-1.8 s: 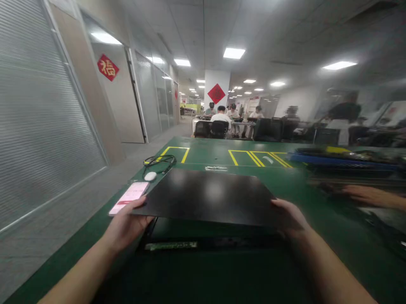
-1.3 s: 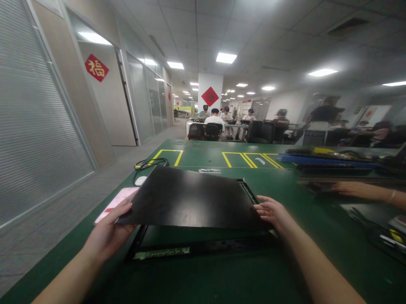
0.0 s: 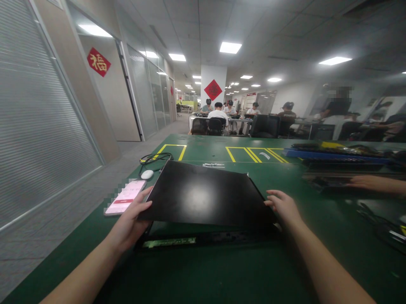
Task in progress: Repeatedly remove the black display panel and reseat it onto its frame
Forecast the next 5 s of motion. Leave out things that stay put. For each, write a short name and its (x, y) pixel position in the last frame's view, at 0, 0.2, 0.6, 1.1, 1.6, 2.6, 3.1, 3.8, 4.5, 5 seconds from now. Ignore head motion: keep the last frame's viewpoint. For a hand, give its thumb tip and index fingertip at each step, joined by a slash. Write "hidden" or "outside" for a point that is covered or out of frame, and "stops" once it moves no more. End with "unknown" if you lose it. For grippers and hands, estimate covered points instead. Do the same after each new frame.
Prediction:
left hand: (155, 201)/(157, 187) (151, 199)/(154, 187) (154, 201)/(155, 189) (155, 202)/(155, 189) (159, 204)/(159, 189) (161, 207)/(160, 192) stops
right hand: (268, 198)/(265, 193) (267, 198)/(264, 193) (267, 198)/(264, 194) (267, 198)/(264, 194) (267, 199)/(264, 195) (266, 201)/(262, 200) stops

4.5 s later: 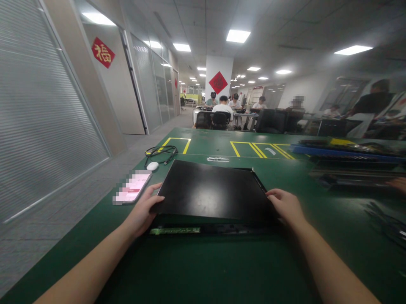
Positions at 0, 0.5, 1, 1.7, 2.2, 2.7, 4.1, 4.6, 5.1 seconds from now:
left hand: (167, 198)/(166, 185) (166, 195)/(166, 186) (167, 197)/(166, 187) (167, 197)/(168, 184) (167, 197)/(167, 185) (167, 196)/(167, 184) (167, 204)/(167, 194) stops

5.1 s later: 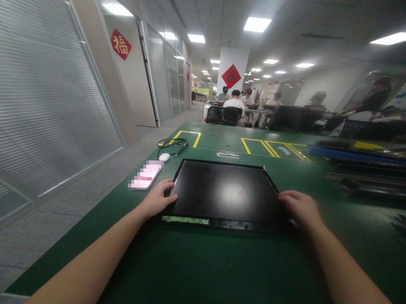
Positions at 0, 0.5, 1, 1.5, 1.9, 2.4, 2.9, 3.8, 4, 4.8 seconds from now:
left hand: (179, 196)/(178, 187) (179, 206)/(181, 195) (172, 212)/(181, 198) (173, 211)/(182, 201) (174, 211)/(182, 202) (176, 193)/(177, 189) (173, 191)/(177, 187) (172, 191)/(174, 183) (172, 191)/(173, 187) (172, 183)/(173, 176)
right hand: (282, 197)/(278, 197) (281, 197)/(279, 197) (282, 197)/(279, 197) (281, 197)/(279, 197) (282, 197)/(279, 197) (271, 199)/(265, 190) (268, 202)/(261, 196) (278, 196)/(273, 193) (282, 196)/(279, 192) (281, 199)/(279, 194)

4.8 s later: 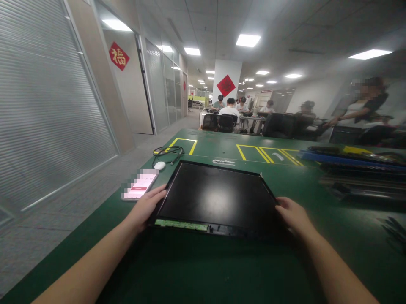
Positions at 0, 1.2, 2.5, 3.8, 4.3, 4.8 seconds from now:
black display panel: (220, 195) (219, 195) (221, 187) hidden (305, 189) (298, 188)
left hand: (167, 193)/(168, 185) (172, 193)/(176, 188) (172, 195)/(175, 174) (174, 195)/(177, 189) (181, 207)/(184, 199) (183, 214)/(188, 206)

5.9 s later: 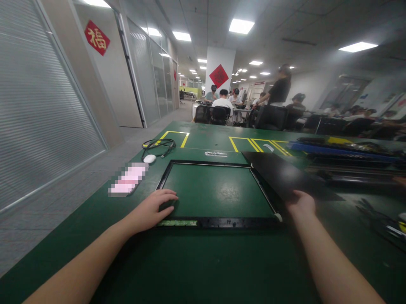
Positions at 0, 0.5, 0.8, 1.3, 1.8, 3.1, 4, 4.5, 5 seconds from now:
black display panel: (285, 177) (274, 171) (266, 167) (228, 177) (206, 179) (204, 182) (207, 184) stops
left hand: (175, 208)/(180, 202) (174, 208)/(181, 202) (174, 205)/(180, 197) (144, 171)/(164, 170) (141, 179)/(151, 166) (162, 186)/(159, 174) (166, 188)/(163, 176) stops

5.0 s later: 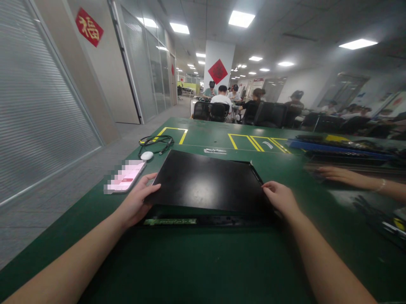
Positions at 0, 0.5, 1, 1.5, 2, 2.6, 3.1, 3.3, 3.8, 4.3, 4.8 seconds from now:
left hand: (164, 186)/(161, 175) (165, 187)/(161, 175) (165, 188)/(161, 176) (163, 188)/(160, 177) (163, 188)/(160, 177) (163, 185)/(163, 176) (166, 193)/(162, 188) (165, 194)/(161, 189) (164, 195)/(161, 188) (165, 193)/(164, 183) (162, 203)/(164, 187)

